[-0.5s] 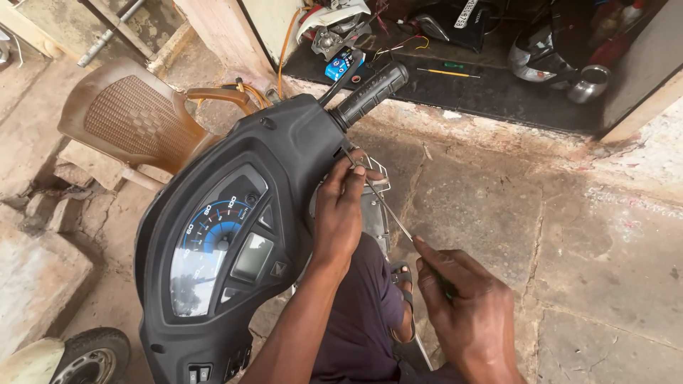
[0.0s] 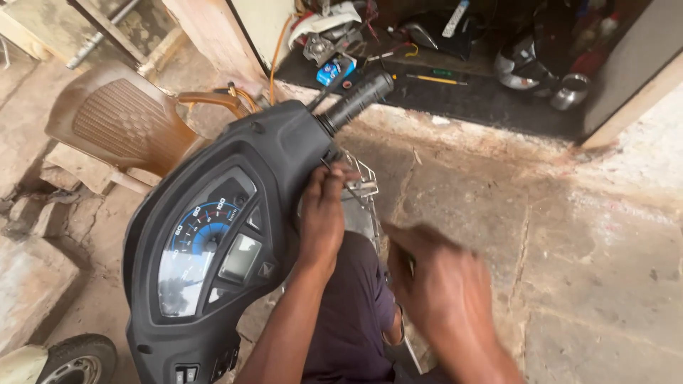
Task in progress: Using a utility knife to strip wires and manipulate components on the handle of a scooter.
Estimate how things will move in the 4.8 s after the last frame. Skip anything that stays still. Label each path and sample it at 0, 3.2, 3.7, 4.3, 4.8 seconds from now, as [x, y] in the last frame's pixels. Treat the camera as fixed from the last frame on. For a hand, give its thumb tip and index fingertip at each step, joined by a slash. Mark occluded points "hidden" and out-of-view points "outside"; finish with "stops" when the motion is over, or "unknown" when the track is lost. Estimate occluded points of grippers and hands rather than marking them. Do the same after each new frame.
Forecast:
yellow utility knife: hidden [426, 83] [441, 113] [554, 86] outside
long green-handled screwdriver: [370, 213] [509, 32] stops
small black switch: hidden hidden hidden [555, 111] outside
right hand: [403, 241]/[388, 223] [459, 93]/[459, 88] [440, 111]/[440, 118] [551, 86]/[531, 91] outside/[668, 107]

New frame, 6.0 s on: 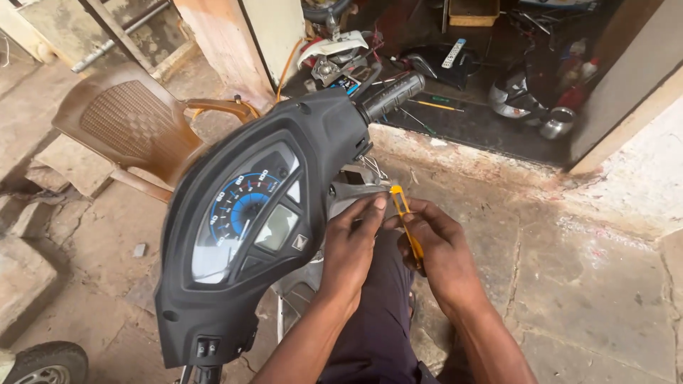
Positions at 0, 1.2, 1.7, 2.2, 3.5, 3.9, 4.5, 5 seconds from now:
yellow utility knife: [407, 222] [371, 150] [363, 143] [360, 143] [364, 143] stops
left hand: [380, 203]/[390, 197] [367, 148]/[373, 147] [363, 150]/[374, 154] [361, 151]/[372, 162] [363, 149]/[378, 160] [365, 155]/[382, 156] [360, 155]/[374, 169] [363, 156]/[381, 162]
right hand: [409, 214]/[395, 208] [379, 165]/[373, 144] [372, 154]/[369, 136] [374, 159]/[368, 143] [371, 157]/[371, 144] [372, 159]/[372, 147] [371, 161]/[367, 154] [380, 166]/[379, 148]

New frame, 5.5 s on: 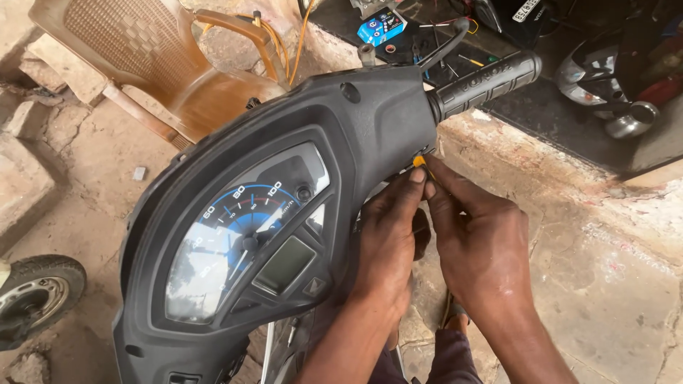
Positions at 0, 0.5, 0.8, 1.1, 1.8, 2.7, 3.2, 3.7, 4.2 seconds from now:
yellow utility knife: [419, 163] [420, 165] [422, 164] [472, 196] [436, 174] [436, 175] [431, 164] [434, 177] [440, 163]
small black switch: [420, 229] hidden hidden hidden hidden [432, 228] [434, 225] hidden hidden
left hand: [418, 175]/[434, 197] [416, 174]/[436, 167] [423, 174]/[444, 168] [461, 187]/[475, 185] [426, 170]/[443, 171] [429, 172]/[446, 166] [427, 172]/[447, 164] [431, 182]/[444, 171] [441, 176]/[453, 166]
right hand: [431, 191]/[432, 162] [439, 197]/[434, 165] [439, 202]/[438, 169] [471, 208]/[476, 178] [441, 192]/[440, 163] [453, 201]/[446, 165] [448, 198]/[443, 168] [449, 202]/[445, 170] [461, 194]/[458, 170]

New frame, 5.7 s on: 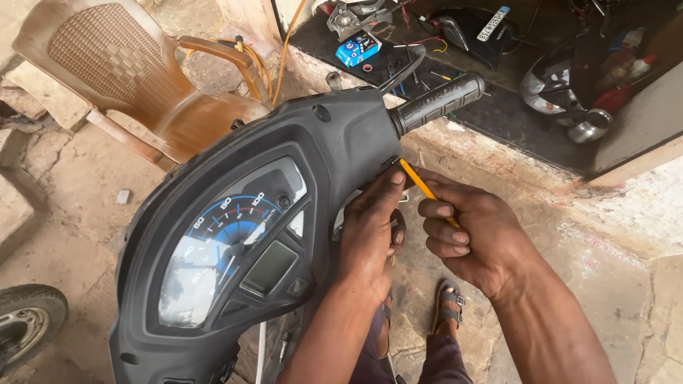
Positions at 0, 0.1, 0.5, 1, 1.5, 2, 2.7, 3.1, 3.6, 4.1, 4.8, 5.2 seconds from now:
yellow utility knife: [425, 189] [425, 189] [420, 192] [420, 192] [413, 180] [420, 188] [411, 179] [422, 191] [417, 196] [412, 198] [423, 197] [427, 196]
left hand: [402, 175]/[412, 172] [403, 174]/[414, 173] [396, 180]/[412, 174] [397, 176]/[411, 173] [396, 169]/[412, 161] [398, 171]/[415, 162] [395, 169]/[413, 160] [401, 177]/[415, 163] [399, 178]/[415, 172] [402, 186]/[416, 189] [404, 181]/[419, 178] [407, 181]/[422, 176]
right hand: [439, 186]/[412, 175] [439, 189]/[412, 177] [428, 182]/[405, 178] [433, 186]/[416, 185] [431, 186]/[415, 181] [431, 181]/[410, 183] [423, 177]/[411, 176] [428, 173]/[411, 182] [420, 181]/[410, 193] [422, 186]/[421, 224] [426, 181]/[409, 191] [427, 182]/[412, 195]

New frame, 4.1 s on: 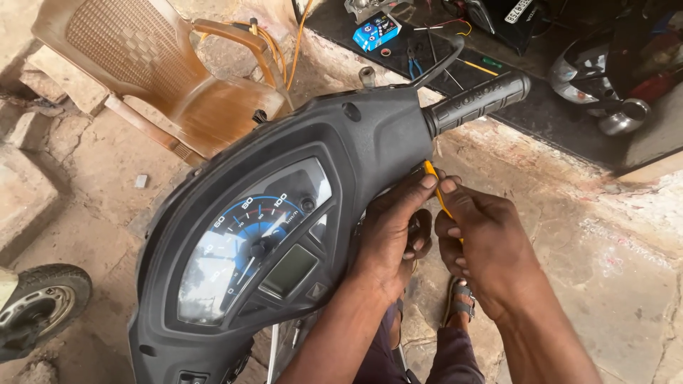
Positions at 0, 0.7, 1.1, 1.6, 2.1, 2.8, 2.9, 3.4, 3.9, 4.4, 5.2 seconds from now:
yellow utility knife: [441, 196] [454, 196] [458, 194] [448, 179] [432, 168] [460, 204] [460, 201] [446, 192] [443, 185] [423, 172] [424, 177]
left hand: [431, 183]/[445, 186] [435, 178]/[449, 174] [437, 178]/[453, 173] [427, 168]/[442, 159] [422, 177]/[440, 161] [428, 181]/[444, 164] [428, 181]/[443, 162] [429, 179]/[443, 168] [423, 173]/[443, 162] [422, 182]/[437, 165] [413, 183]/[438, 169]
right hand: [453, 184]/[450, 224] [459, 179]/[438, 188] [460, 179]/[442, 193] [458, 169]/[437, 176] [442, 177]/[424, 189] [449, 179]/[429, 183] [450, 183]/[431, 187] [451, 171]/[439, 191] [442, 166]/[426, 187] [433, 181]/[417, 192] [426, 190]/[413, 195]

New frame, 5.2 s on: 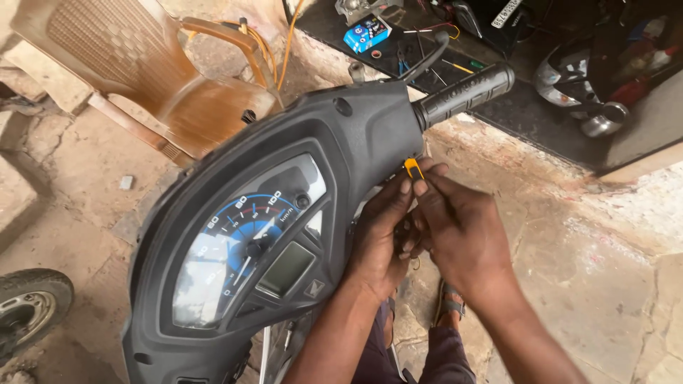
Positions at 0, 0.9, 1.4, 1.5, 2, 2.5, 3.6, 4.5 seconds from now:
yellow utility knife: [416, 174] [425, 248] [414, 255] [416, 255] [417, 263] [430, 277] [419, 177] [435, 200]
left hand: [406, 180]/[430, 166] [413, 216]/[428, 209] [407, 237]/[415, 225] [409, 239]/[415, 227] [413, 245]/[420, 239] [425, 239]/[430, 238] [409, 180]/[421, 167] [414, 178]/[427, 172]
right hand: [418, 187]/[405, 192] [427, 227]/[405, 232] [418, 156]/[402, 165] [417, 157]/[405, 164] [467, 192]/[452, 202] [553, 362]/[544, 350] [423, 192]/[413, 173] [435, 179]/[413, 189]

